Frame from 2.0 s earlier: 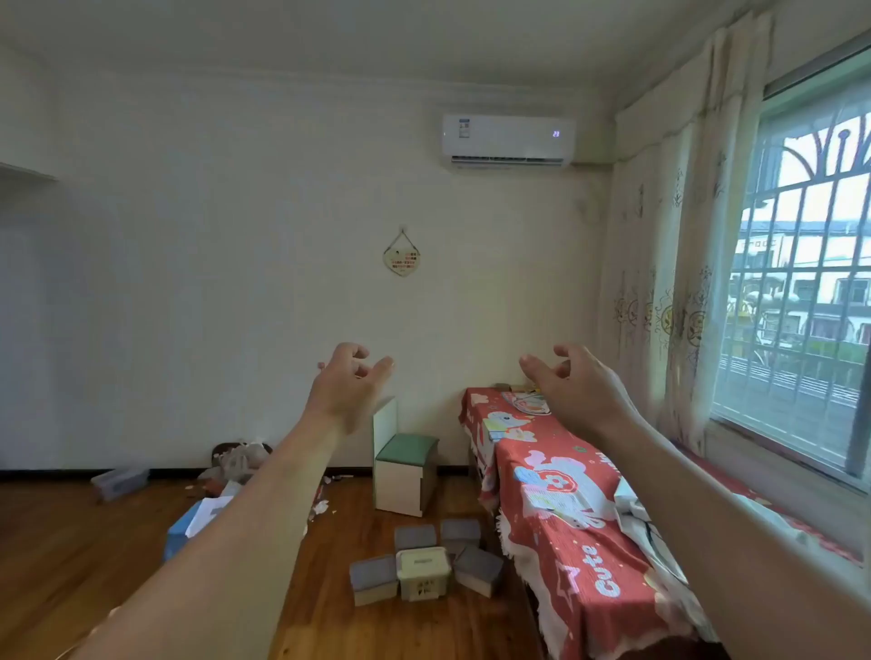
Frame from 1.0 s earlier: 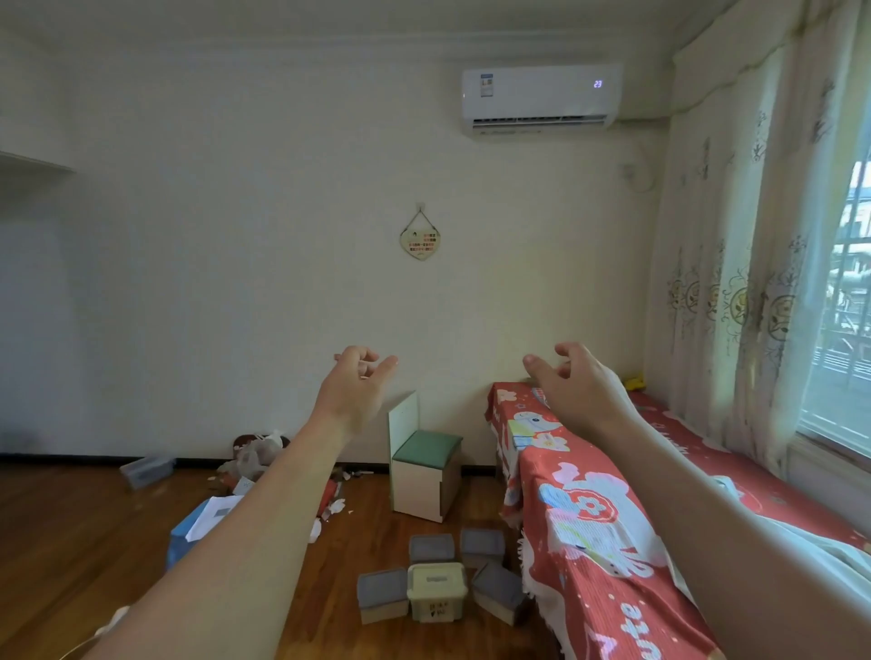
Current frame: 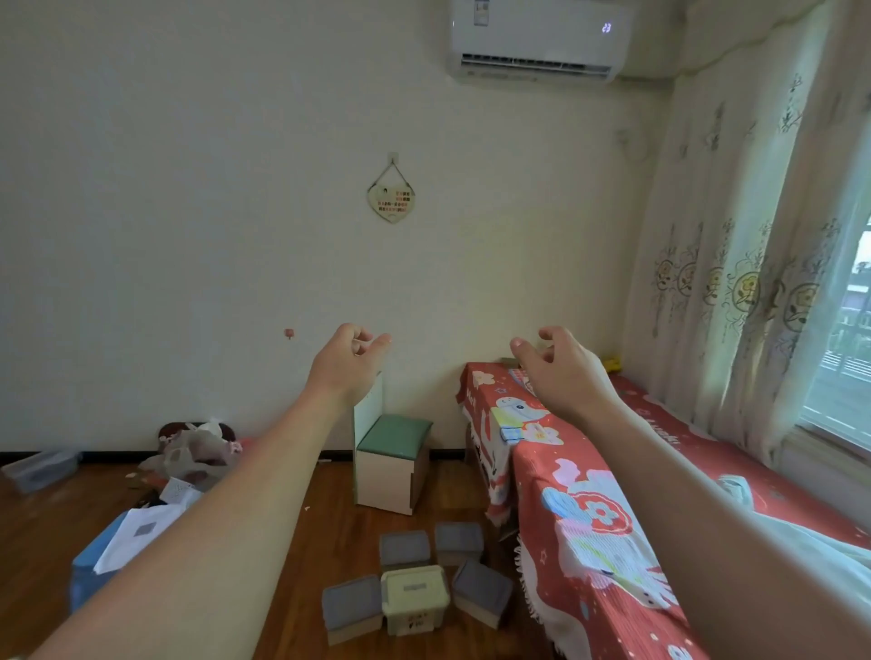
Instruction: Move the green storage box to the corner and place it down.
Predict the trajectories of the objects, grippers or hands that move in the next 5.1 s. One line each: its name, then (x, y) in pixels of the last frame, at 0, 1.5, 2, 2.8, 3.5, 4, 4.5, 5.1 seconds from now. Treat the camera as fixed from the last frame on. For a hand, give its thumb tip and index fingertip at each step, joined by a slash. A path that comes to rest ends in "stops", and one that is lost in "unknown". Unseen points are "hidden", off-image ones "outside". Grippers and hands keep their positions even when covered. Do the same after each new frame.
left hand: (384, 334)/(376, 343) (407, 356)/(399, 361) (390, 360)/(384, 365) (415, 396)/(408, 403) (405, 439)/(398, 446) (398, 475)/(389, 482) (393, 527)/(382, 534) (397, 568)/(378, 573)
right hand: (519, 336)/(542, 328) (470, 353)/(483, 352) (443, 359)/(457, 359) (460, 395)/(469, 396) (446, 436)/(456, 439) (437, 471)/(447, 475) (435, 519)/(446, 524) (433, 564)/(447, 561)

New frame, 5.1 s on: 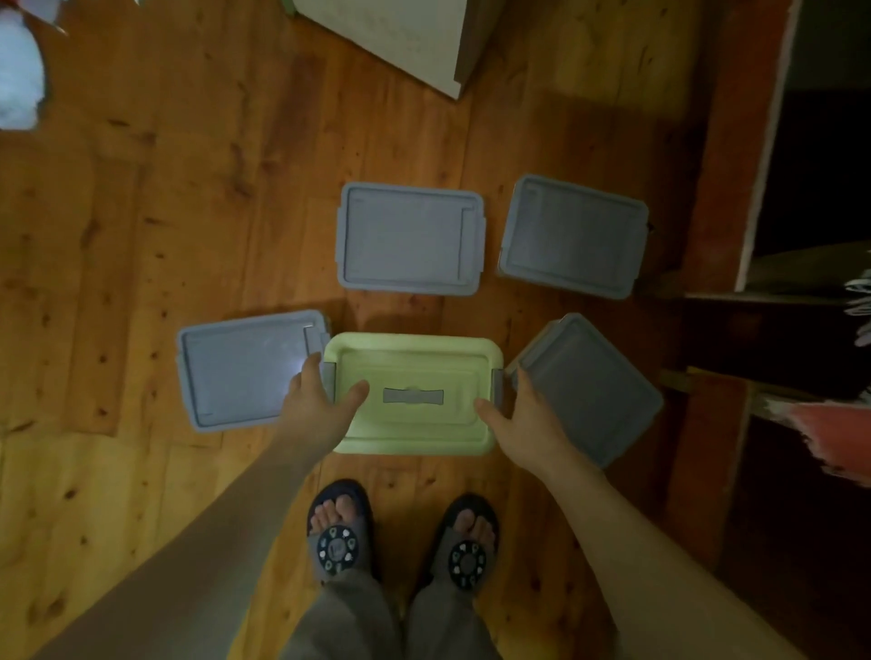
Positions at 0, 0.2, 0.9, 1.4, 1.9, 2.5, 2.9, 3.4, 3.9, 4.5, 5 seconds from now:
green-lidded storage box: (412, 395) (414, 394) (419, 396) (425, 384) (460, 305) hidden hidden hidden hidden hidden hidden
left hand: (363, 378)/(315, 351) (365, 385)/(329, 361) (361, 392)/(327, 356) (355, 372)/(288, 323) (258, 247)/(109, 124) unknown
right hand: (476, 394)/(522, 359) (467, 394)/(506, 362) (471, 397)/(518, 356) (499, 385)/(568, 324) (701, 293)/(848, 157) unknown

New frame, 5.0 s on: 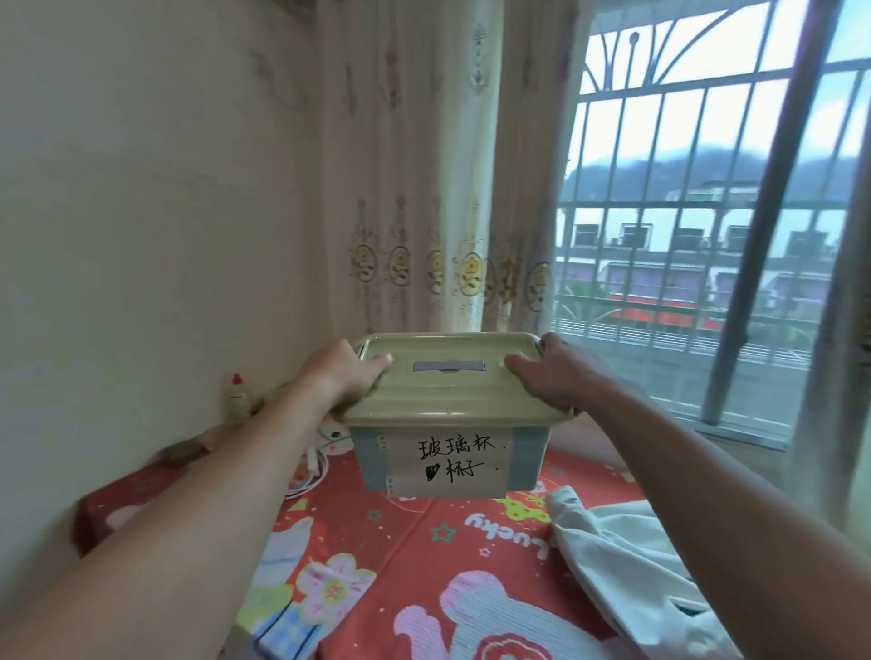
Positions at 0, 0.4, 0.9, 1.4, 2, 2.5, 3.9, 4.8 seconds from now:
green-lidded storage box: (448, 411) (626, 421) outside outside outside hidden hidden hidden
left hand: (390, 352)/(355, 360) (566, 352)/(528, 358) (845, 399)/(787, 411) outside outside unknown
right hand: (505, 351)/(537, 346) (708, 359)/(742, 348) outside outside unknown

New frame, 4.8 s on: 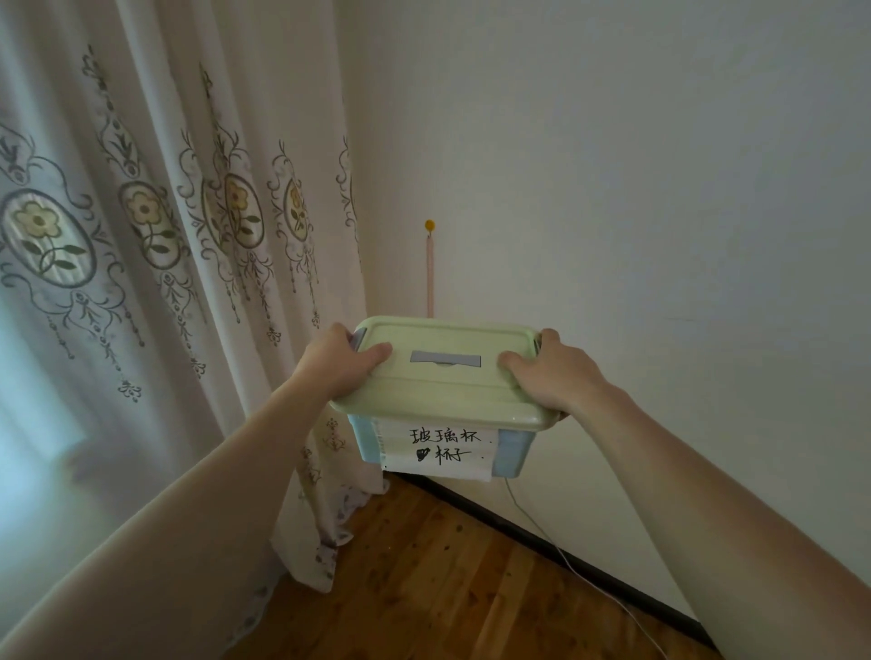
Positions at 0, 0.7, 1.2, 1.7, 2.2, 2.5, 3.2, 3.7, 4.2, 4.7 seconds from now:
green-lidded storage box: (442, 395) (389, 347) (390, 350) (417, 337) (416, 363) (412, 387) (416, 459) (417, 489) stops
left hand: (387, 340)/(353, 343) (360, 318)/(339, 320) (365, 329)/(351, 329) (392, 324)/(378, 321) (396, 353)/(386, 348) (394, 376)/(387, 371) (402, 448)/(396, 441) (403, 478)/(396, 469) stops
right hand: (507, 351)/(538, 344) (433, 325)/(465, 323) (426, 337)/(454, 333) (447, 332)/(467, 329) (442, 362)/(464, 357) (438, 390)/(457, 385) (439, 461)/(456, 455) (437, 492)/(457, 487) (433, 504)/(448, 499) (434, 500)/(449, 495)

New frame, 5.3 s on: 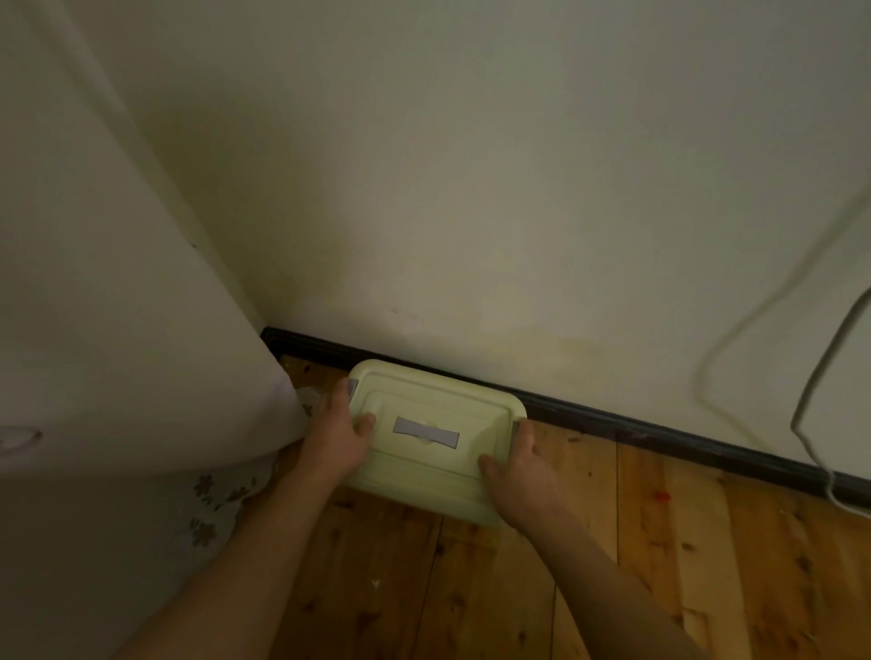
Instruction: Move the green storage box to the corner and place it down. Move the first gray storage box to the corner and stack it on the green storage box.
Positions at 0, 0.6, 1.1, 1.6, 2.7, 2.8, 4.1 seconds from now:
left hand: (372, 411)/(343, 377) (355, 345)/(313, 320) unknown
right hand: (482, 452)/(517, 419) (531, 372)/(569, 341) unknown

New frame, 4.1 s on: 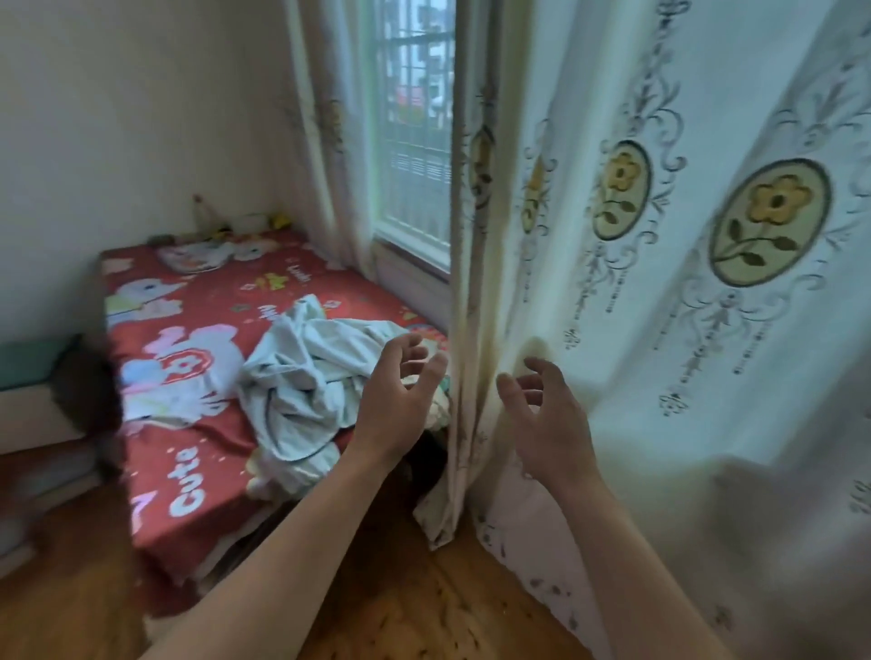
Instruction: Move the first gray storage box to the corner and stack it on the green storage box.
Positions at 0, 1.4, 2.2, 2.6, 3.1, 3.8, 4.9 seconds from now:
left hand: (441, 355)/(428, 337) outside outside outside outside outside outside
right hand: (502, 375)/(521, 357) outside outside outside outside outside outside

